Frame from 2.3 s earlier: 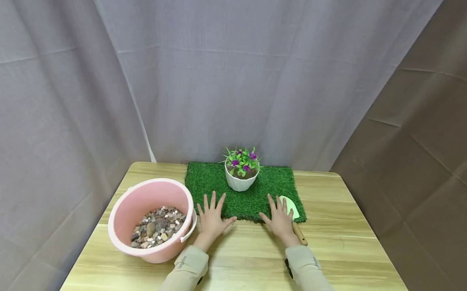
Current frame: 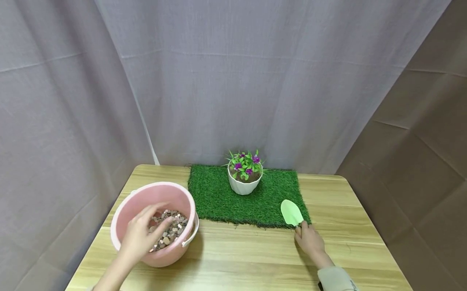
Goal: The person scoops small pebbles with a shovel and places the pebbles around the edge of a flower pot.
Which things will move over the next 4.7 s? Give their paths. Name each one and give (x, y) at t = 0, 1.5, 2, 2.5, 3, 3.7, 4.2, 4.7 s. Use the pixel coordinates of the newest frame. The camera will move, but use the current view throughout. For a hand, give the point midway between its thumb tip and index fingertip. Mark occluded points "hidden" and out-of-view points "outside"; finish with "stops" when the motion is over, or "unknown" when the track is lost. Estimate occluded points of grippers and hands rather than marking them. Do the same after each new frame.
pink plastic bucket: (155, 223) (155, 223) (155, 223) (162, 225) (174, 227) (199, 231) (219, 234) (233, 236)
left hand: (179, 210) (140, 197) (139, 198) (143, 201) (152, 205) (174, 210) (195, 210) (207, 212)

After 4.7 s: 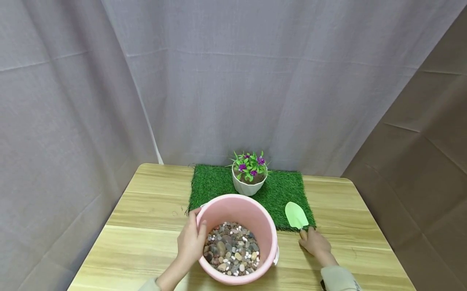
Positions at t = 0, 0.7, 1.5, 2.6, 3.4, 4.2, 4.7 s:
pink plastic bucket: (237, 238) (253, 240) stops
green shovel with wooden handle: (300, 221) (300, 222) (300, 214) (279, 196) (262, 221) (262, 242) (251, 249)
left hand: (211, 214) (227, 213) (231, 212) (230, 220) stops
right hand: (312, 235) (312, 234) (315, 223) (299, 205) (284, 223) (280, 237) (270, 243)

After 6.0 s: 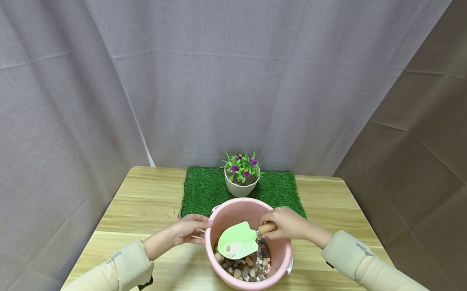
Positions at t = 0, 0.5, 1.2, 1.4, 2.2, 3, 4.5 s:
green shovel with wooden handle: (247, 237) (251, 231) (244, 248) (241, 252) (246, 239) (244, 233) (274, 192)
scoop of small pebbles: hidden hidden hidden hidden (220, 247) (220, 242) (252, 188)
right hand: (270, 231) (274, 225) (265, 243) (260, 245) (269, 233) (265, 229) (294, 195)

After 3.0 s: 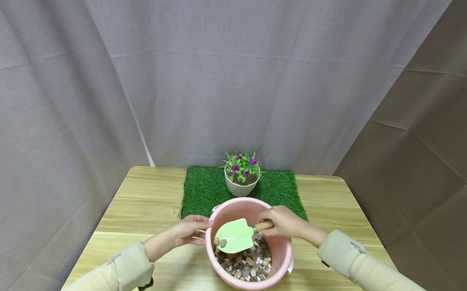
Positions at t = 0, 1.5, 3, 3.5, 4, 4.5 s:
green shovel with wooden handle: (244, 233) (274, 191) (269, 183) (271, 181) (271, 183) (261, 193)
scoop of small pebbles: (220, 242) (252, 187) hidden hidden hidden hidden
right hand: (265, 229) (294, 195) (289, 185) (292, 183) (293, 186) (281, 196)

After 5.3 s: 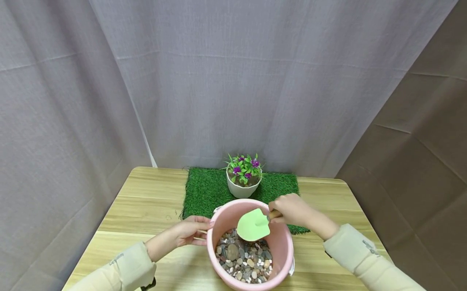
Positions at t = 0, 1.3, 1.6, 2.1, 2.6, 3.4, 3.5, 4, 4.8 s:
green shovel with wooden handle: (260, 221) (245, 253) (245, 253) (246, 248) (251, 241) (263, 211) (264, 208) (273, 194) (273, 190)
scoop of small pebbles: hidden (231, 268) (230, 268) (228, 264) (232, 256) (240, 217) (242, 213) (251, 194) (254, 186)
right hand: (280, 219) (264, 245) (263, 246) (265, 242) (271, 234) (281, 210) (282, 207) (291, 195) (290, 194)

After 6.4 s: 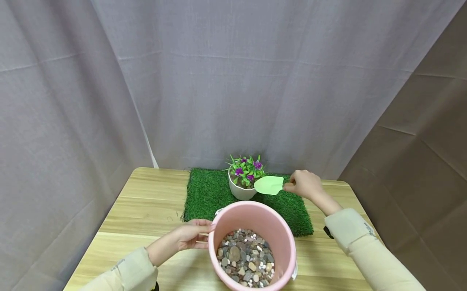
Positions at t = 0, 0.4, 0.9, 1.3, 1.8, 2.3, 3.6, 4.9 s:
green shovel with wooden handle: (276, 186) (270, 194) (263, 218) (262, 236) (264, 244) (248, 255) (251, 235) (264, 208)
scoop of small pebbles: hidden hidden hidden hidden hidden hidden (230, 248) (243, 214)
right hand: (297, 188) (291, 198) (284, 217) (283, 232) (285, 234) (267, 245) (270, 229) (283, 207)

